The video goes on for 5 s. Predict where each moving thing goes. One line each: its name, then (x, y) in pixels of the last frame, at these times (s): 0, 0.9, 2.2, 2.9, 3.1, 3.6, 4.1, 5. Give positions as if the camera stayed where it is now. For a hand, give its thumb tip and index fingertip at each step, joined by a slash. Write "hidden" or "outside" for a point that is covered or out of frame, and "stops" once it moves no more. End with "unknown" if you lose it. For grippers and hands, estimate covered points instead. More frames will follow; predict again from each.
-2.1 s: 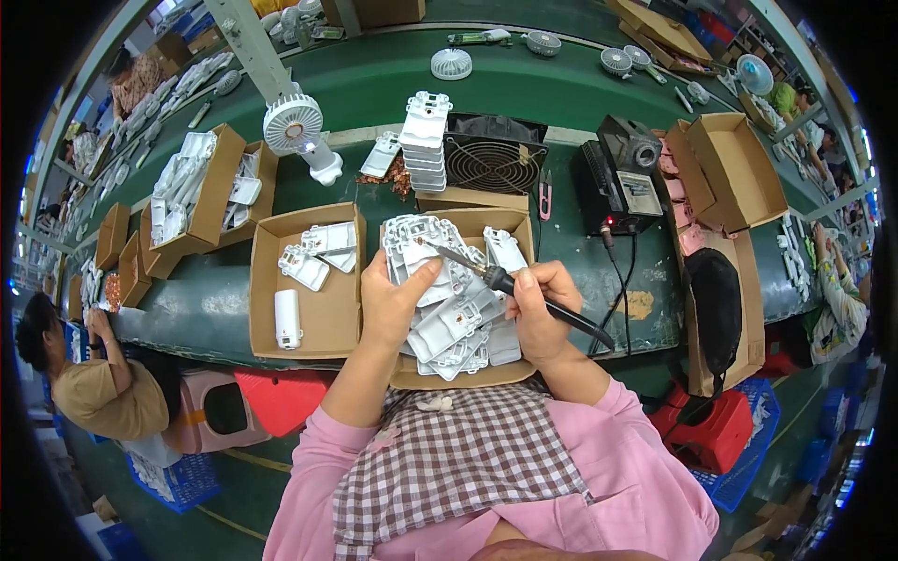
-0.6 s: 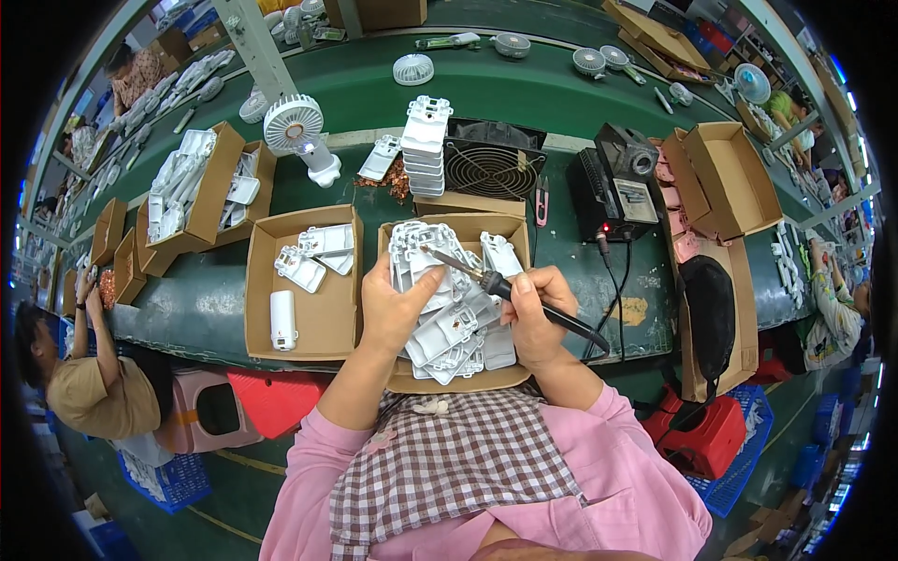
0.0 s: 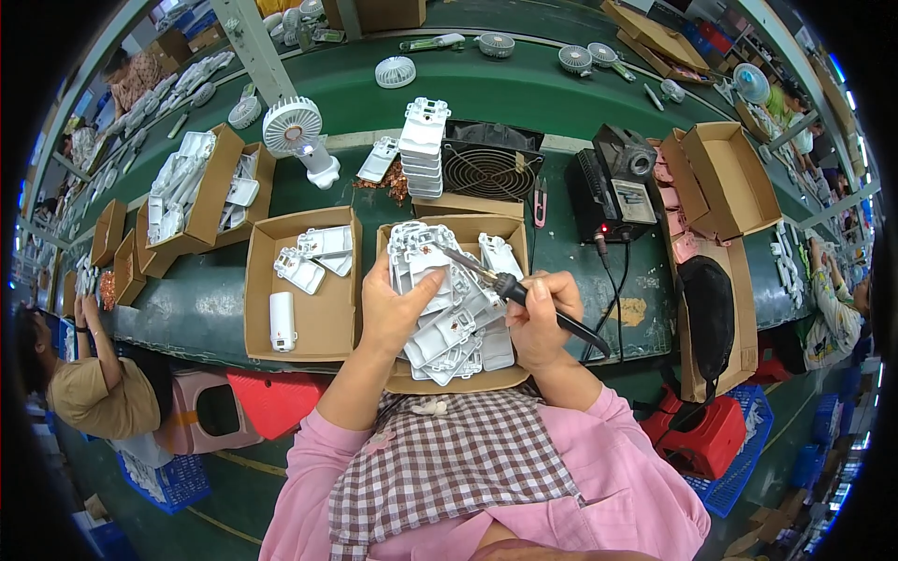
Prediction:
white plastic casing: (431, 276) (471, 325) stops
white plastic casing: (400, 261) (411, 269) (407, 269) (406, 267) (405, 269) (361, 254) (406, 271) (407, 273)
left hand: (440, 274)/(428, 251) (420, 260)/(420, 245) (417, 262)/(415, 247) (421, 265)/(417, 246) (418, 264)/(412, 245) (381, 253)/(348, 230) (410, 264)/(409, 248) (411, 265)/(410, 247)
right hand: (535, 285)/(531, 289) (530, 288)/(527, 294) (516, 282)/(517, 293) (510, 284)/(514, 294) (519, 283)/(519, 293) (526, 284)/(527, 295) (512, 288)/(512, 298) (511, 285)/(512, 297)

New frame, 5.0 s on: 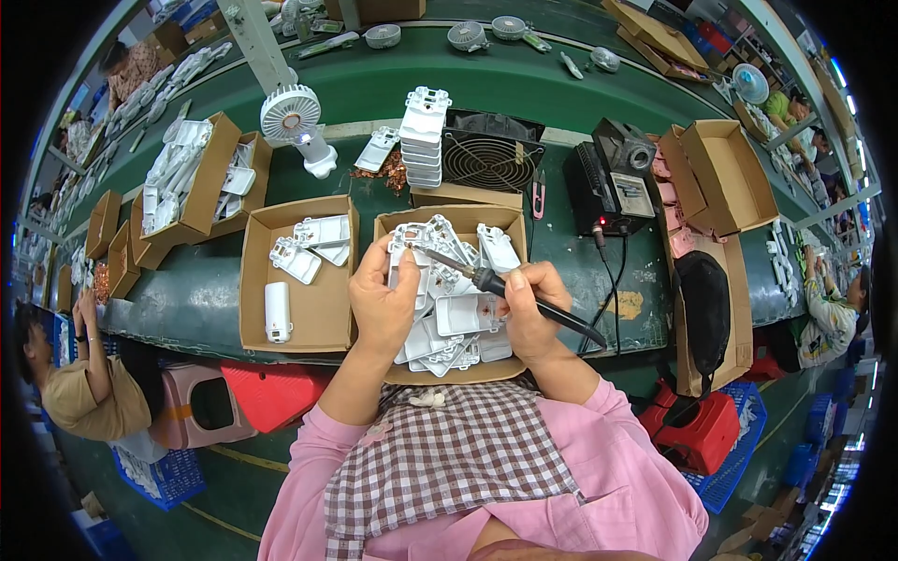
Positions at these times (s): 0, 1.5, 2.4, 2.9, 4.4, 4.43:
black soldering iron: (508, 290) (533, 286) (523, 285) stops
white plastic casing: (406, 262) (414, 287) stops
stack of white plastic casings: (278, 311) (259, 323) (290, 296) (305, 282) (321, 236) (324, 237)
left hand: (410, 255)/(409, 237) (320, 277)/(300, 258) (278, 283)/(283, 271) (299, 296)/(310, 290) (327, 242)/(328, 227) (329, 243)/(329, 228)
right hand: (511, 276)/(512, 287) (542, 264)/(540, 276) (528, 267)/(527, 279) stops

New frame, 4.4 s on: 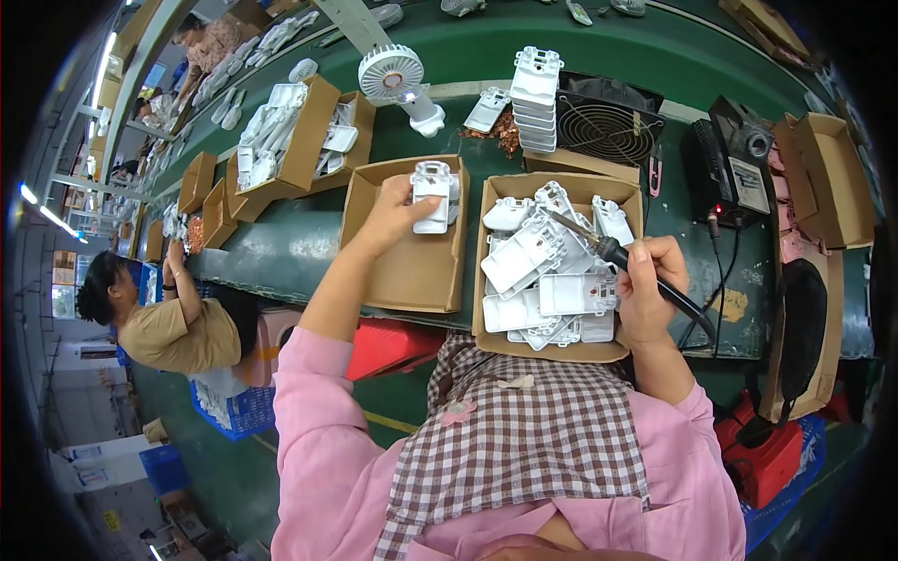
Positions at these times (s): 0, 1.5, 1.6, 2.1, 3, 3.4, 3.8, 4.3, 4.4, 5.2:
black soldering iron: (634, 266) (639, 266) (640, 266) (636, 263) (788, 212) (774, 173) (768, 159) stops
white plastic casing: (577, 293) (577, 293) (577, 293) (577, 293) (577, 293) (577, 293) (577, 293) (577, 293) (577, 293) (641, 294)
white plastic casing: (523, 254) (523, 254) (523, 254) (523, 254) (523, 254) (523, 254) (523, 254) (523, 254) (523, 254) (541, 218)
stack of white plastic casings: (431, 196) (457, 215) (455, 217) (442, 229) (362, 264) (352, 286) (363, 315) (463, 358) (461, 355) (384, 405)
cardboard tray of white casings: (557, 266) (557, 266) (557, 266) (557, 266) (557, 266) (557, 266) (557, 266) (562, 263) (562, 261) (589, 297)
left hand: (436, 202)/(436, 187) (469, 221)/(459, 210) (468, 221)/(462, 212) (437, 248)/(422, 211) (360, 277)/(371, 241) (351, 307)/(359, 252) (364, 340)/(373, 286) (464, 381)/(472, 332) (467, 379)/(474, 331) (388, 431)/(408, 378)
right hand: (635, 248)/(635, 258) (646, 246)/(642, 257) (646, 246)/(642, 257) (641, 246)/(638, 257) (797, 200)/(791, 209) (761, 145)/(764, 156) (700, 198)/(700, 188) (620, 311)/(628, 277) (620, 312)/(629, 277) (695, 351)/(675, 300)

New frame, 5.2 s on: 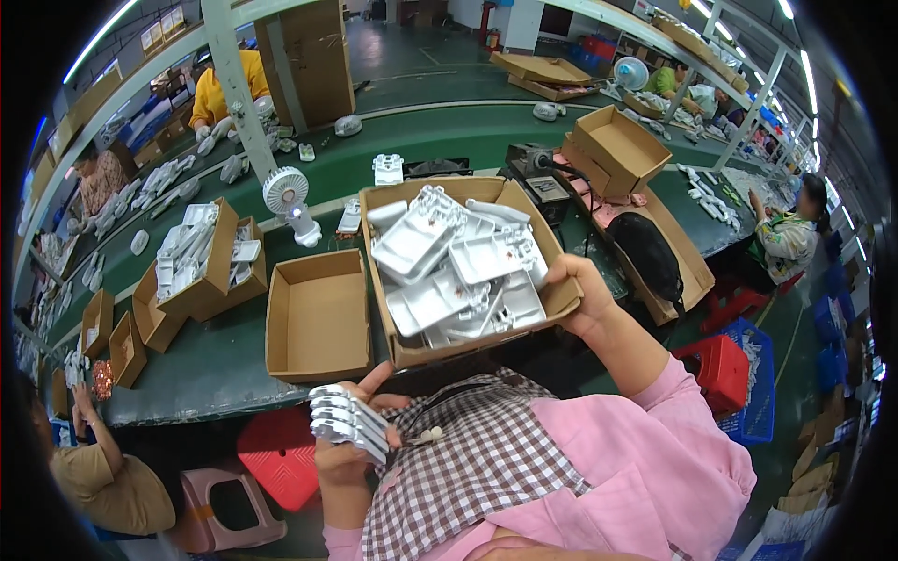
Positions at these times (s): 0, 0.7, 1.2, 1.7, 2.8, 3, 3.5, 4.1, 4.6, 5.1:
stack of white plastic casings: (349, 424) (309, 393) (263, 373) (217, 365) (179, 379) (193, 363) (225, 405) (242, 404) (203, 440) (224, 432)
cardboard tray of white casings: (463, 269) (425, 77) (402, 116) (293, 139) stops
shallow cardboard tray: (319, 317) (319, 317) (319, 317) (319, 317) (427, 322) (431, 311) stops
cardboard tray heaped with white casings: (194, 255) (194, 255) (194, 255) (194, 255) (194, 255) (194, 255) (196, 263) (195, 265) (215, 312) (261, 356)
left hand: (363, 448)/(362, 391) (318, 411)/(308, 371) (274, 382)/(257, 356) (229, 363)/(211, 353) (175, 379)/(178, 364) (191, 364)/(195, 348) (225, 407)/(226, 392) (242, 404)/(245, 391) (201, 438)/(200, 421) (227, 435)/(221, 417)
right hand: (551, 273)/(522, 260) (465, 105)/(454, 106) (428, 137)/(425, 140) (427, 87)/(427, 88) (431, 274)/(441, 251) (279, 289)/(284, 269) (202, 278)/(228, 271) (217, 279)/(230, 256) (269, 320)/(253, 292) (310, 359)/(300, 337)

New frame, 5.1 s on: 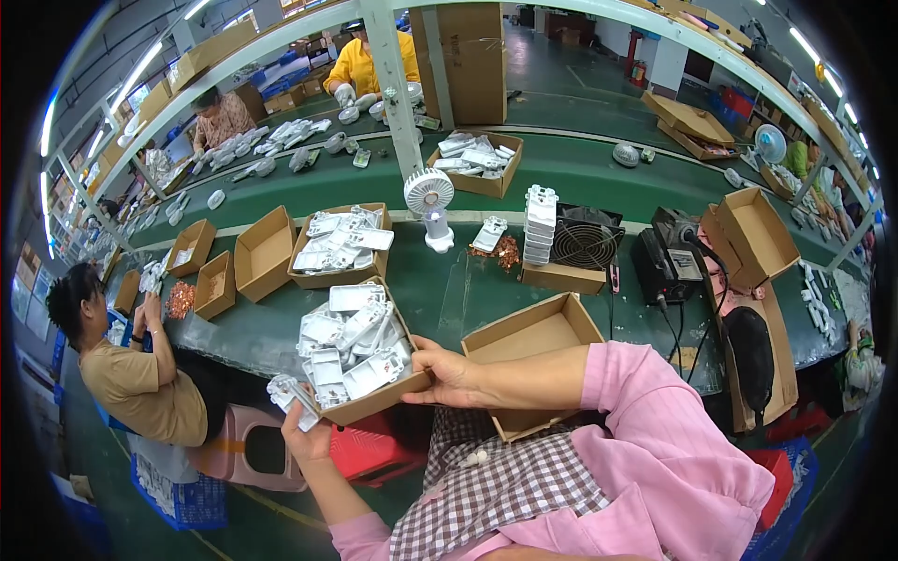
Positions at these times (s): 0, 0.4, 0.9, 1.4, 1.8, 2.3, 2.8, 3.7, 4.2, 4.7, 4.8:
stack of white plastic casings: (295, 401) (328, 396) (361, 392) (387, 384) (352, 379) (332, 356) (334, 345) stops
cardboard tray heaped with white casings: (361, 349) (382, 337) (398, 324) (414, 311) stops
left hand: (297, 405)/(296, 385) (330, 399)/(329, 377) (367, 393)/(360, 373) (396, 387)/(386, 362) (362, 378)/(351, 364) (340, 351)/(325, 345) (345, 343)/(327, 338) stops
right hand: (412, 370)/(405, 340) (434, 343)/(431, 340) (462, 314)/(453, 325) (487, 273)/(455, 280) unknown

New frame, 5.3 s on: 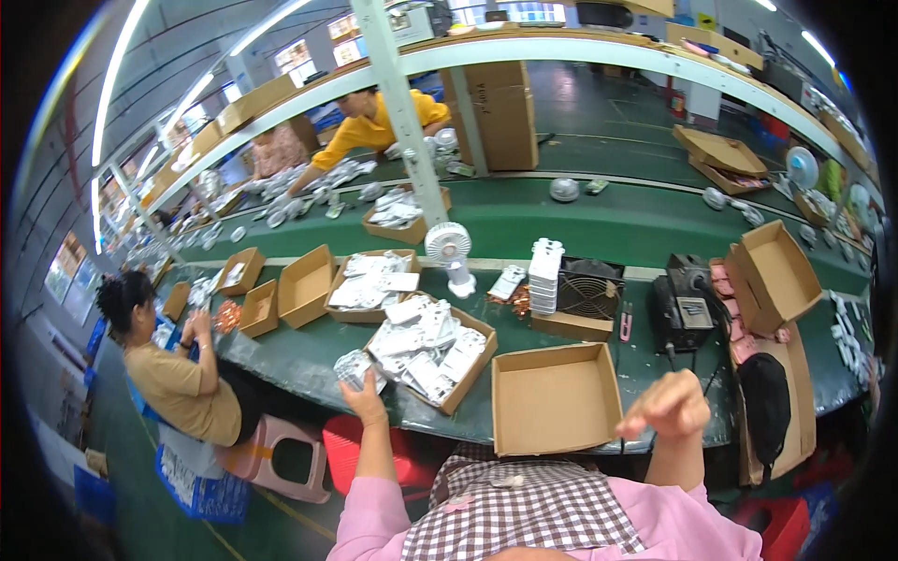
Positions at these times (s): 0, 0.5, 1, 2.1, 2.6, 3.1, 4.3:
right hand: (687, 423)/(655, 410) (645, 367)/(644, 360) (622, 379)/(626, 370) (608, 389)/(616, 375) stops

